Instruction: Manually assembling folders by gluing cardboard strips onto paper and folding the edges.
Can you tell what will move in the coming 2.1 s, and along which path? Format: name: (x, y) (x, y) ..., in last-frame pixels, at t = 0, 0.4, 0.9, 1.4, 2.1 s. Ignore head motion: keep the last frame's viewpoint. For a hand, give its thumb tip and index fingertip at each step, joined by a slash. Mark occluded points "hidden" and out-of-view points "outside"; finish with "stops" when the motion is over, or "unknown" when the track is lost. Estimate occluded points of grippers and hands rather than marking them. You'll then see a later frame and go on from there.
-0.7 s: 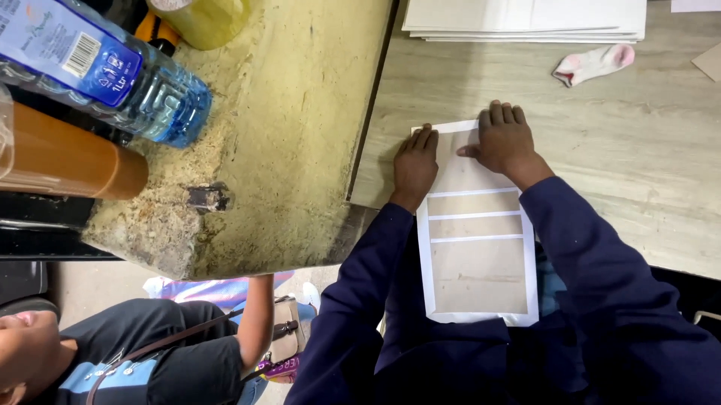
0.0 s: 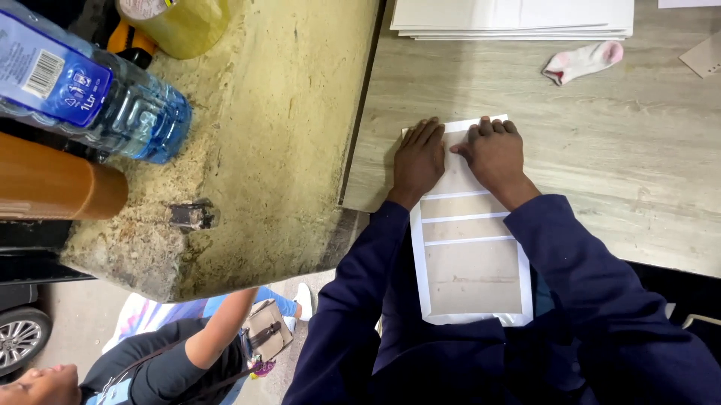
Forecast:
white and pink sock: (584, 62) (581, 56) (458, 121) (464, 108) (564, 70)
left hand: (441, 140)/(443, 126) (436, 142)/(442, 133) (435, 140)/(439, 133) (432, 137)/(432, 129) (420, 131)/(425, 125)
right hand: (457, 142)/(474, 130) (559, 68)/(554, 57) (459, 125)/(458, 120) (469, 123)/(465, 120) (524, 110)/(520, 85)

